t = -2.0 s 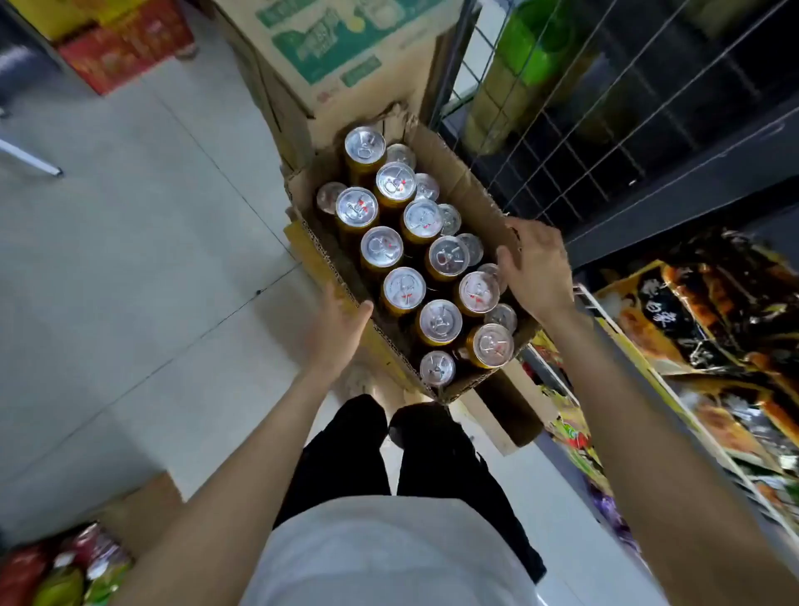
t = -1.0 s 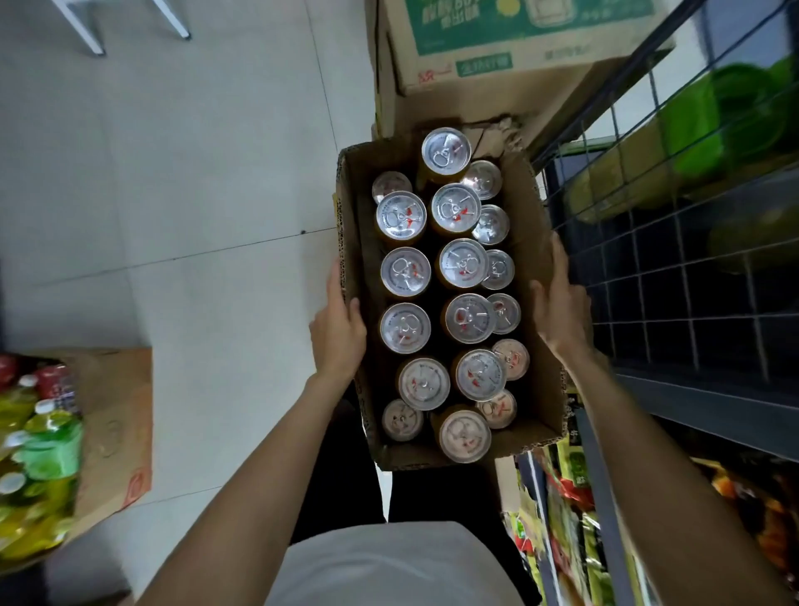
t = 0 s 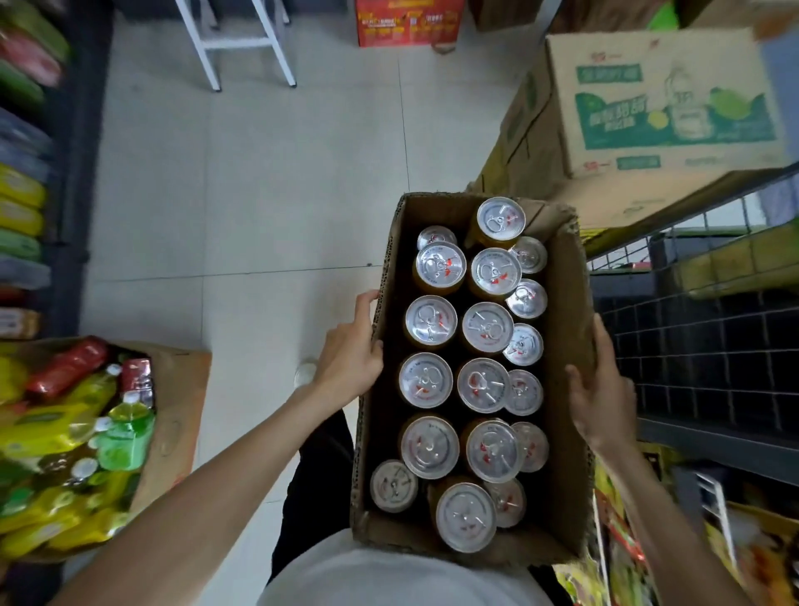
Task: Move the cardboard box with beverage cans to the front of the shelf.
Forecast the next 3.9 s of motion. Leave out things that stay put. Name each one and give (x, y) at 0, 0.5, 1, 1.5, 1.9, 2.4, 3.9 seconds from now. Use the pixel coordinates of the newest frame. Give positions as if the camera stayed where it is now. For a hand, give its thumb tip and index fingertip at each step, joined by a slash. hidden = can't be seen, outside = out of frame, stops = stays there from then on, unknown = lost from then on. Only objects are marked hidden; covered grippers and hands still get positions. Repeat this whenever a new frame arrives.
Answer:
open cardboard box of cans: (477, 375) (293, 255) (218, 73) outside outside outside outside
left hand: (374, 337)/(376, 287) (162, 203)/(161, 148) (89, 35)/outside outside outside outside outside
right hand: (564, 366)/(597, 317) (381, 237)/(403, 182) (295, 40)/outside outside outside outside outside

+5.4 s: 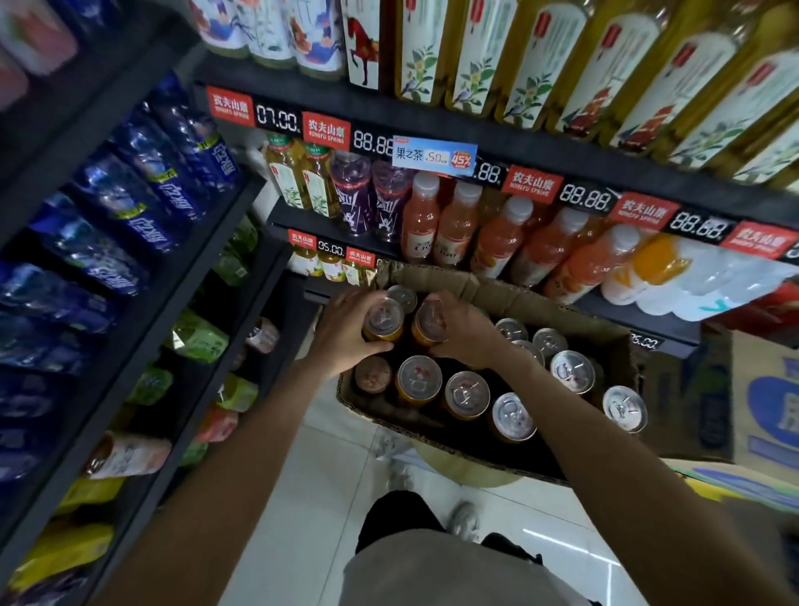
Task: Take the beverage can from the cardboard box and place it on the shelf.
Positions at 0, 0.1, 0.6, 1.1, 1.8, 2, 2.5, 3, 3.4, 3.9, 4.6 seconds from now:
gold Red Bull can: (383, 321) (378, 314) (455, 267) hidden hidden hidden outside outside outside outside outside
gold Red Bull can: (431, 321) (437, 316) (518, 311) outside hidden outside outside outside outside outside outside
left hand: (393, 344)/(384, 290) (394, 334)/(366, 280) (449, 227)/(450, 229) outside unknown
right hand: (432, 348)/(430, 295) (433, 339)/(441, 288) (539, 285)/(526, 272) outside unknown

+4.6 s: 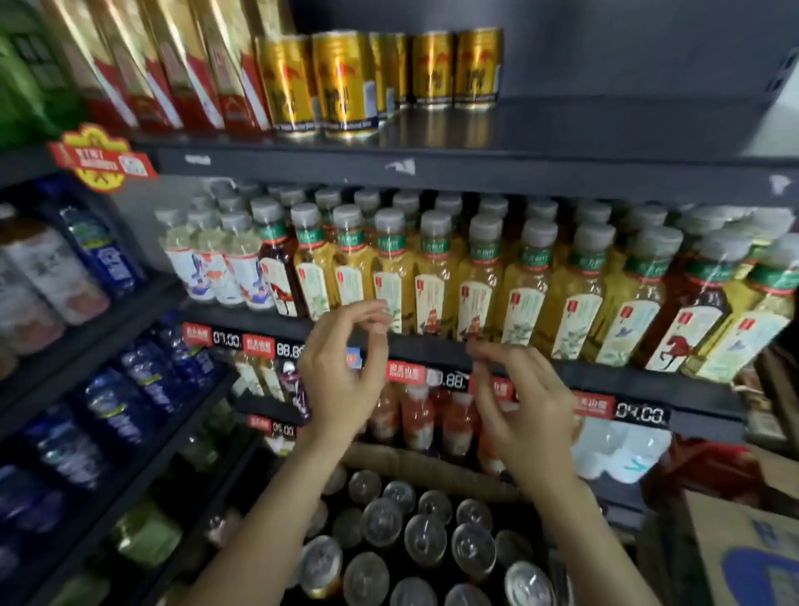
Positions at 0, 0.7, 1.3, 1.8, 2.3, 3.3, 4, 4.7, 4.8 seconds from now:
gold Red Bull can: (382, 524) (384, 526) (383, 406) (481, 124) (499, 39) (447, 61) (434, 66) (445, 48) (445, 48)
gold Red Bull can: (426, 540) (424, 541) (463, 419) (587, 136) (561, 42) (498, 65) (475, 67) (486, 45) (486, 45)
left hand: (377, 318)/(385, 302) (397, 556)/(394, 492) (402, 400)/(387, 354) (518, 73)/(478, 64) (533, 2)/outside (452, 89)/(461, 1) (405, 115)/(412, 68) (448, 142)/(452, 134) (410, 233)/(422, 226)
right hand: (480, 361)/(469, 347) (433, 572)/(423, 504) (453, 411)/(473, 368) (588, 94)/(572, 86) (544, 21)/outside (499, 78)/(497, 23) (479, 75)/(483, 23) (506, 162)/(498, 140) (475, 280)/(465, 260)

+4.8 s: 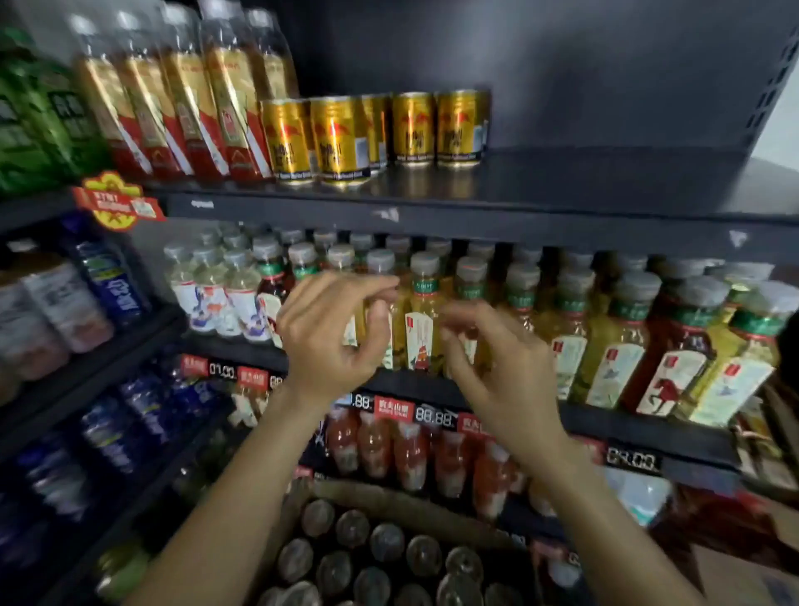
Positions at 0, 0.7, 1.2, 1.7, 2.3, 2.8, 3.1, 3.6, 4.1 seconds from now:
gold Red Bull can: (459, 592) (459, 592) outside (429, 528) (446, 270) (444, 127) (441, 139) (446, 139) (416, 137)
gold Red Bull can: hidden hidden outside (529, 576) (574, 281) (528, 108) (507, 134) (493, 138) (456, 137)
left hand: (381, 287)/(395, 280) outside/(360, 599) outside/(463, 576) (437, 515)/(423, 480) (481, 219)/(456, 214) (474, 76)/(430, 81) (464, 89)/(415, 101) (459, 160)/(472, 72) (419, 163)/(420, 77)
right hand: (445, 331)/(438, 311) outside/(456, 584) outside (521, 573)/(534, 534) (547, 246)/(542, 234) (500, 89)/(549, 53) (478, 117)/(525, 86) (492, 147)/(505, 94) (452, 150)/(480, 93)

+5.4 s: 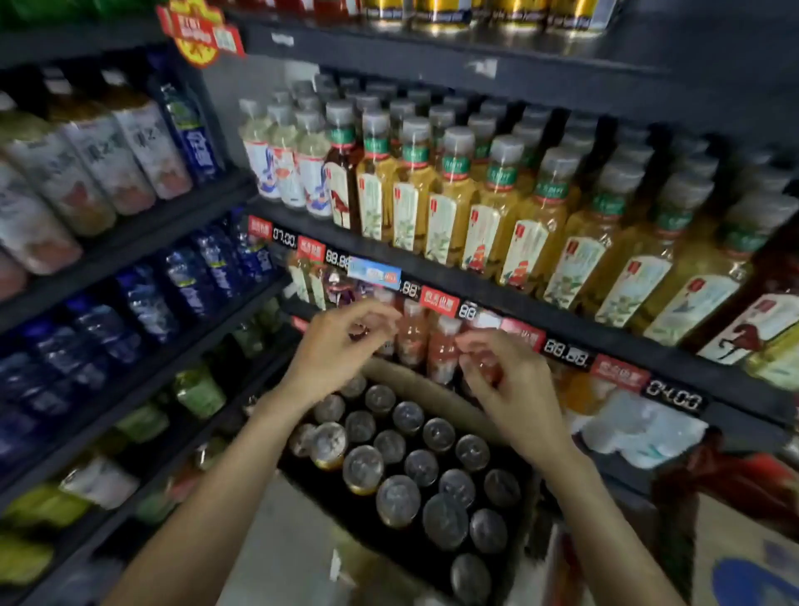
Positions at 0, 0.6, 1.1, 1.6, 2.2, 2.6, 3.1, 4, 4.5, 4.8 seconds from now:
gold Red Bull can: (327, 446) (328, 446) (314, 374) (322, 281) outside outside outside outside outside outside
gold Red Bull can: (363, 470) (355, 464) (356, 404) (375, 326) outside outside outside outside outside outside
left hand: (396, 330)/(402, 323) (333, 485)/(338, 419) (331, 393)/(328, 353) (341, 264)/(377, 259) outside outside outside outside (460, 61)/(473, 28) (408, 299)/(418, 293)
right hand: (465, 356)/(457, 342) (350, 499)/(390, 448) (358, 409)/(394, 388) (401, 299)/(419, 301) outside outside outside (548, 0)/outside (546, 87)/(560, 56) (461, 355)/(467, 333)

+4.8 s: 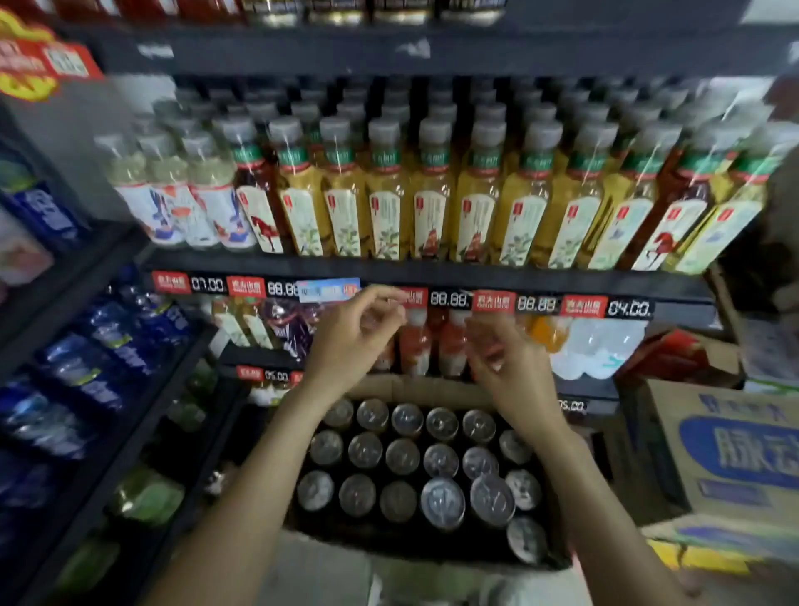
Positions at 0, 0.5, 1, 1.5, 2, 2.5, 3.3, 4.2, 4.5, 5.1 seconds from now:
gold Red Bull can: (442, 502) (442, 502) (435, 479) (473, 310) outside outside outside outside outside outside
gold Red Bull can: (492, 501) (492, 501) (506, 475) (552, 339) outside outside outside outside outside outside
left hand: (406, 306)/(412, 296) (435, 543)/(432, 461) (454, 484)/(429, 446) (488, 295)/(474, 264) outside outside outside outside outside outside
right hand: (469, 342)/(466, 319) (496, 545)/(494, 461) (497, 485)/(520, 449) (565, 320)/(559, 289) outside outside outside outside outside outside

